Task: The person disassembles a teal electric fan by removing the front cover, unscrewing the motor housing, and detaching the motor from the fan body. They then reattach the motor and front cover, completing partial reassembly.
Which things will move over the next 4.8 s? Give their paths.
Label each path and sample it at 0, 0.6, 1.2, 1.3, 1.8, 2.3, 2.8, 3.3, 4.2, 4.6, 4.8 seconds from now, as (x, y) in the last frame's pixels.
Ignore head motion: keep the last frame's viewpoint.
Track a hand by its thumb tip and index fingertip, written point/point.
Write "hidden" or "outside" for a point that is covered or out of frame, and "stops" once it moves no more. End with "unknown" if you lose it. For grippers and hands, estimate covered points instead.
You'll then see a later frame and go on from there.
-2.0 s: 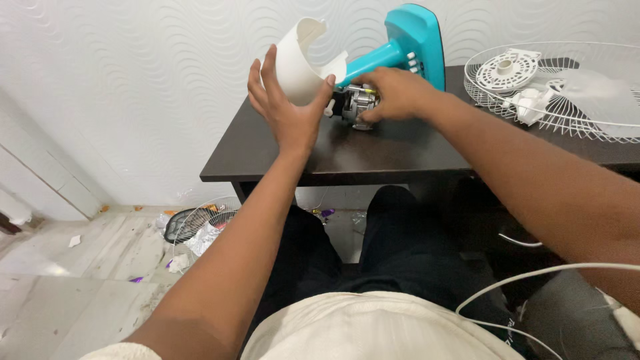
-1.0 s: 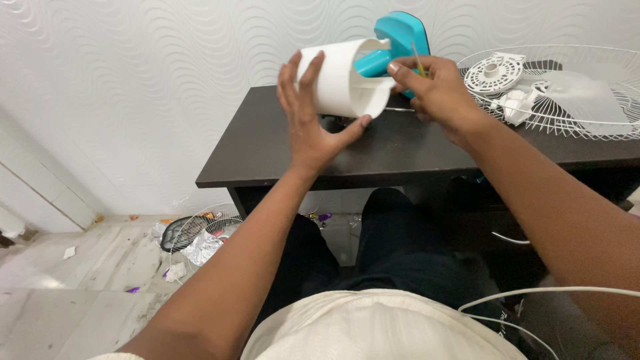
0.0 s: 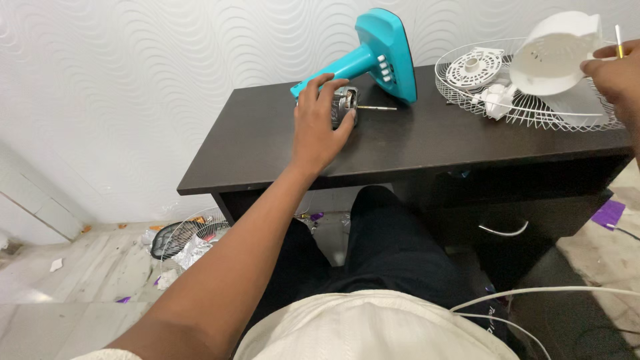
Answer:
white plastic motor cover: (555, 56) (548, 77) (538, 78) stops
small yellow-handled screwdriver: (620, 46) (600, 29) (558, 45) (548, 49) (400, 103) (397, 96) (369, 124) (371, 105) (385, 100) (386, 99) (394, 94)
left hand: (352, 115)/(344, 83) (354, 120)/(352, 94) (354, 119)/(353, 93) (353, 118)/(351, 93) (334, 133)/(299, 84) (320, 132)/(298, 96) (324, 130)/(303, 103) (335, 130)/(311, 100) (332, 128)/(322, 115) (324, 113)/(327, 113) (326, 113)/(329, 113)
right hand: (588, 63)/(601, 60) (581, 69)/(592, 48) (579, 59)/(592, 24) (536, 54)/(543, 41) (385, 108)/(387, 103) (387, 100)/(394, 86) (352, 130)/(362, 94) (352, 113)/(362, 92) (360, 121)/(361, 95) (367, 109)/(366, 94) (372, 106)/(376, 94)

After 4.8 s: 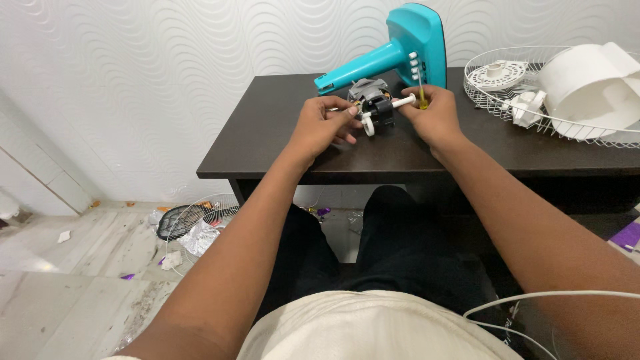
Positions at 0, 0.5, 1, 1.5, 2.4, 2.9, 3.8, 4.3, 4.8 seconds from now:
metal fan motor with black gearbox: (373, 104) (373, 102) (377, 102) (370, 105) (370, 106) (370, 107) (368, 102) (360, 93) (345, 100)
small yellow-handled screwdriver: (422, 96) (414, 95) (421, 97) (421, 100) (423, 93) (431, 97) (414, 104) (393, 119) (358, 129)
left hand: (354, 109)/(356, 110) (353, 122)/(340, 120) (356, 109)/(350, 105) (345, 105)/(340, 103) (338, 105)/(338, 101) (339, 111)/(337, 108) (338, 123)/(333, 104) (338, 118)/(324, 94) (344, 109)/(344, 94)
right hand: (398, 106)/(403, 95) (397, 103)/(411, 83) (401, 102)/(410, 85) (392, 109)/(404, 88) (405, 95)/(402, 92) (403, 92)/(407, 109) (387, 117)/(392, 104) (379, 115)/(379, 87) (341, 118)/(354, 90)

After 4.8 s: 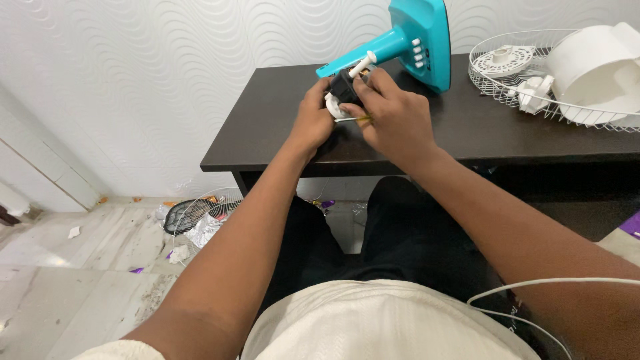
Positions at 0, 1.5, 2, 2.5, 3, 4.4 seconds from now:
metal fan motor with black gearbox: (345, 90) (353, 106) (357, 93) (369, 80) (365, 84) (364, 101)
small yellow-handled screwdriver: (359, 119) (375, 123) (378, 121) (391, 108) (388, 111) (446, 78)
left hand: (345, 100)/(344, 84) (348, 106)/(333, 68) (349, 102)/(338, 62) (347, 90)/(337, 60) (353, 106)/(336, 63) (362, 134)/(362, 84)
right hand: (341, 109)/(354, 79) (346, 140)/(356, 69) (349, 127)/(374, 69) (358, 108)/(393, 58) (355, 112)/(388, 58) (435, 88)/(437, 72)

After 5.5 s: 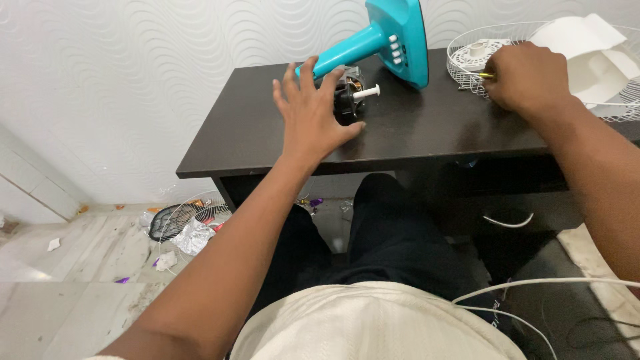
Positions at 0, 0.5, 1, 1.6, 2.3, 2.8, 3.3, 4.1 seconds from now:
small yellow-handled screwdriver: (483, 75) (483, 74) (483, 73) (476, 86) (434, 100) (437, 98) (437, 102) (444, 96)
left hand: (359, 125)/(341, 68) (461, 115)/(451, 102) (474, 106)/(464, 88) (435, 122)/(432, 106) (338, 127)/(337, 63) (339, 134)/(339, 72) (339, 128)/(321, 112) (338, 124)/(329, 95)
right hand: (490, 87)/(493, 77) (489, 84)/(489, 73) (490, 83)/(491, 72) (480, 95)/(484, 79) (424, 107)/(433, 99) (426, 111)/(431, 106) stops

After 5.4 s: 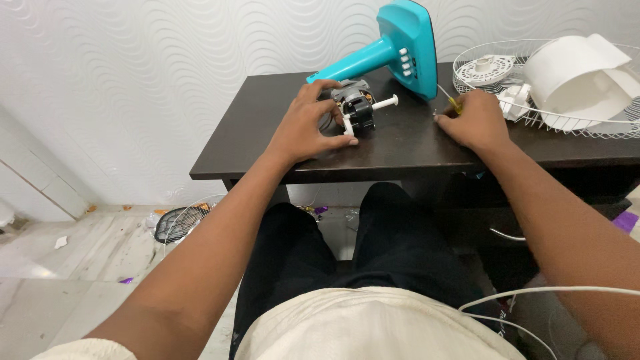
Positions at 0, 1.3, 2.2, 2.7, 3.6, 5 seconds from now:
metal fan motor with black gearbox: (354, 107) (354, 108) (345, 88) stops
small yellow-handled screwdriver: (453, 102) (413, 90) (385, 21) (381, 17) (396, 100) (372, 108)
left hand: (353, 143)/(332, 129) (347, 143)/(328, 135) (354, 106)/(331, 58) (356, 116)/(328, 62) (355, 119)/(338, 60) (349, 120)/(336, 59)
right hand: (438, 119)/(449, 115) (395, 88)/(397, 92) (367, 22)/(371, 32) (366, 17)/(371, 32) (365, 106)/(368, 100) (356, 112)/(359, 103)

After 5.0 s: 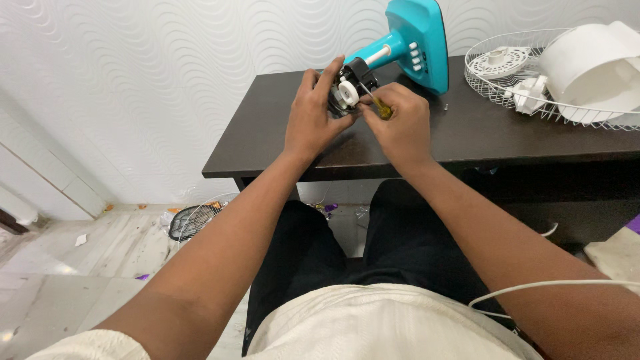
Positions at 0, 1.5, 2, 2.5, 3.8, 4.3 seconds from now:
small yellow-handled screwdriver: (378, 103) (391, 108) (383, 104) (377, 100) (369, 95) (376, 93)
left hand: (355, 115)/(341, 54) (345, 117)/(331, 56) (343, 117)/(332, 57) (342, 118)/(331, 58) (342, 118)/(324, 66) (341, 118)/(323, 66)
right hand: (361, 107)/(365, 98) (383, 115)/(381, 103) (374, 106)/(374, 98) (369, 104)/(386, 101) (373, 94)/(390, 96) (373, 99)/(388, 87)

